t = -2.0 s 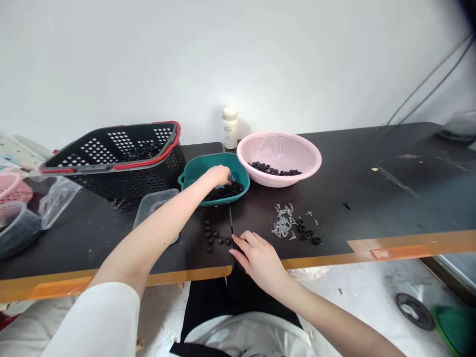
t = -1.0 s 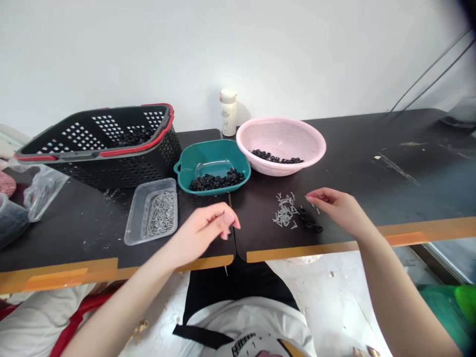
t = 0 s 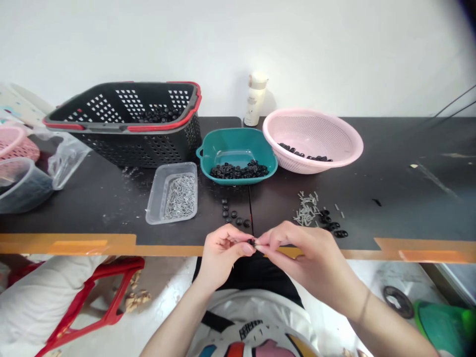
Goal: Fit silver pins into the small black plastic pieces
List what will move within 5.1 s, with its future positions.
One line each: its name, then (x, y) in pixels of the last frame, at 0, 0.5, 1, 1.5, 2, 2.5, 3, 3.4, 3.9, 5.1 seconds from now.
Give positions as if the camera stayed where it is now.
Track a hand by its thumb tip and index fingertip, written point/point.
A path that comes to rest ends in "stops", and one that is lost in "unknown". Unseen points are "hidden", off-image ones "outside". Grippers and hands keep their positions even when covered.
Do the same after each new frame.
small black plastic roller: (252, 242) (256, 234) (255, 234) (265, 242) (268, 248) hidden hidden hidden hidden hidden
silver pin: (257, 244) (259, 236) (258, 235) (271, 245) hidden hidden hidden hidden hidden hidden
black oval plastic housing: hidden hidden hidden (281, 243) (276, 248) (275, 253) (269, 256) (270, 256) (272, 263) (269, 262)
left hand: (257, 245)/(248, 242) (256, 232)/(254, 230) (254, 229)/(255, 230) (266, 245)/(265, 233) (271, 254)/(268, 249) (282, 263)/(265, 256) (292, 275)/(271, 251) (278, 264)/(279, 246) (272, 263)/(270, 254) (273, 264)/(269, 251)
right hand: (266, 243)/(272, 255) (317, 214)/(318, 210) (324, 206)/(326, 205) (279, 256)/(283, 242) (277, 261)/(286, 242) (275, 264)/(288, 253) (277, 265)/(265, 249) (276, 262)/(279, 244) (276, 268)/(274, 262) (270, 267)/(270, 275)

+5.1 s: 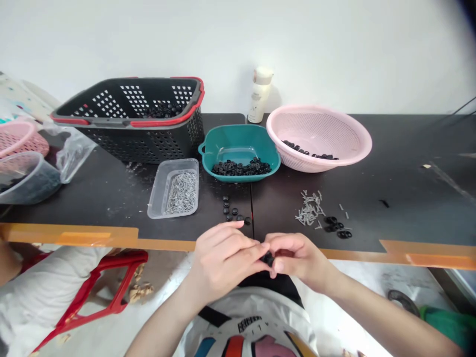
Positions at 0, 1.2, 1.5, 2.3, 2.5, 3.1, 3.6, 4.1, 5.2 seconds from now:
black oval plastic housing: (268, 259) (272, 253) (270, 259) (268, 252) (264, 245) hidden hidden hidden hidden
left hand: (271, 261)/(268, 249) (277, 260)/(271, 247) (279, 258)/(272, 253) (269, 252)/(278, 244) (264, 248)/(272, 240) (257, 256)/(261, 254) (261, 259)/(259, 260) (261, 267)/(257, 267) (243, 215)/(246, 204)
right hand: (269, 265)/(268, 272) (275, 246)/(271, 263) (269, 251)/(286, 273) (272, 248)/(281, 277) (267, 237)/(276, 268) (257, 245)/(267, 272) (253, 249)/(263, 273) (251, 256)/(264, 277) (246, 211)/(244, 210)

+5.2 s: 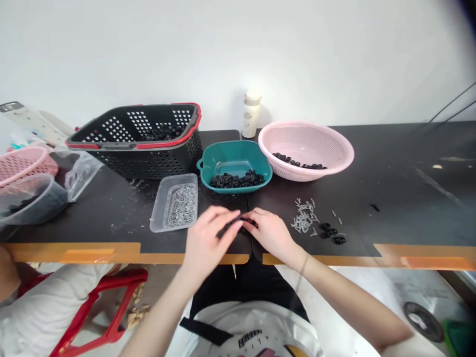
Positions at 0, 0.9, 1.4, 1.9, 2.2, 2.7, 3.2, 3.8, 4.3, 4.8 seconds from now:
small black plastic roller: hidden hidden (260, 224) (250, 236) (245, 242) (243, 243) (246, 248) (246, 252) (257, 241) (260, 243)
silver pin: (334, 213) (334, 213) hidden hidden hidden hidden (252, 250) (249, 254) (261, 242) (264, 244)
left hand: (239, 225)/(241, 214) (252, 169)/(250, 167) (265, 212)/(262, 226) (256, 243)/(254, 243) (242, 234)/(249, 243) (240, 239)/(245, 242) (247, 253)/(243, 248) (249, 257)/(242, 254) (255, 241)/(255, 230) (258, 243)/(261, 238)
right hand: (243, 221)/(242, 221) (359, 220)/(355, 218) (327, 208)/(331, 203) unknown

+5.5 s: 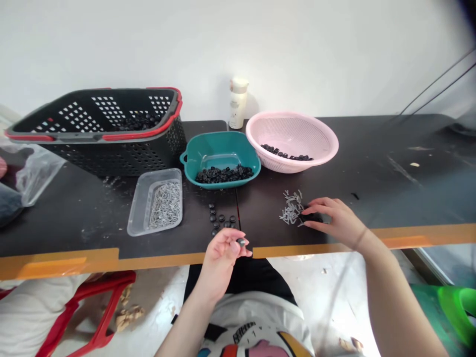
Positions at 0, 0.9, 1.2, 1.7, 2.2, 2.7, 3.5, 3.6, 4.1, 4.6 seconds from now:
small black plastic roller: (241, 242) (256, 248) (255, 250) hidden hidden hidden hidden hidden hidden hidden
silver pin: (245, 243) (261, 252) hidden hidden hidden hidden hidden hidden hidden hidden
black oval plastic housing: hidden (268, 249) (263, 250) (264, 260) (258, 263) (254, 268) (255, 270) (254, 269) (251, 265) (252, 273)
left hand: (238, 241)/(241, 237) (263, 257)/(257, 249) (262, 259)/(253, 251) (268, 270)/(255, 260) (281, 286)/(251, 253) (285, 302)/(260, 262) (265, 271)/(254, 264) (263, 268)/(253, 264) (261, 269)/(251, 260) (268, 291)/(258, 260)
right hand: (306, 219)/(304, 215) (267, 255)/(257, 245) (265, 259)/(268, 254) (270, 269)/(272, 251) (263, 269)/(279, 260) (265, 274)/(267, 258) (260, 273)/(264, 270) (259, 274)/(260, 267) (259, 271)/(256, 257) (260, 278)/(248, 273)

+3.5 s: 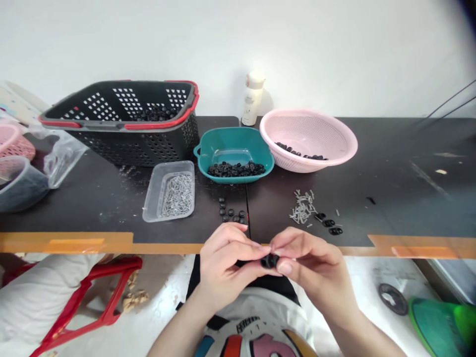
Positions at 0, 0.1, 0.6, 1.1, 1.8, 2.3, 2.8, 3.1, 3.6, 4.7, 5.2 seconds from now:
left hand: (279, 263)/(269, 255) (278, 259)/(268, 255) (276, 260)/(266, 251) (281, 282)/(273, 252) (276, 273)/(279, 254) (276, 265)/(278, 249) (278, 270)/(277, 253) (271, 261)/(275, 250) (275, 262)/(279, 251) (276, 263)/(278, 248) (293, 276)/(288, 255)
right hand: (274, 264)/(280, 261) (273, 265)/(276, 258) (273, 262)/(271, 248) (275, 269)/(261, 263) (278, 272)/(275, 276) (283, 263)/(266, 263) (279, 268)/(265, 257) (274, 263)/(258, 259) (275, 264)/(263, 260) (281, 264)/(258, 259) (289, 268)/(281, 285)

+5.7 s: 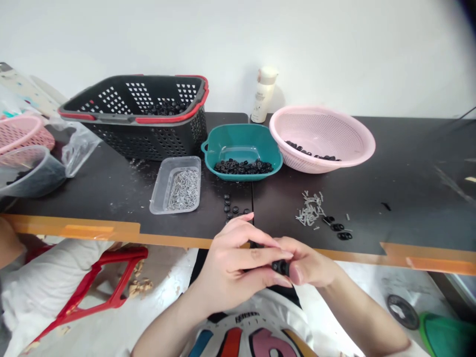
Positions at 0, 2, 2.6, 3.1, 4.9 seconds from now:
black oval plastic housing: (281, 267) (286, 265) (265, 240) (251, 252) hidden
left hand: (296, 280)/(290, 257) (298, 294)/(306, 247) (271, 248)/(279, 230) (254, 254)/(249, 266) unknown
right hand: (295, 276)/(277, 285) (285, 271)/(264, 273) (270, 236)/(263, 267) (258, 254)/(266, 261) unknown

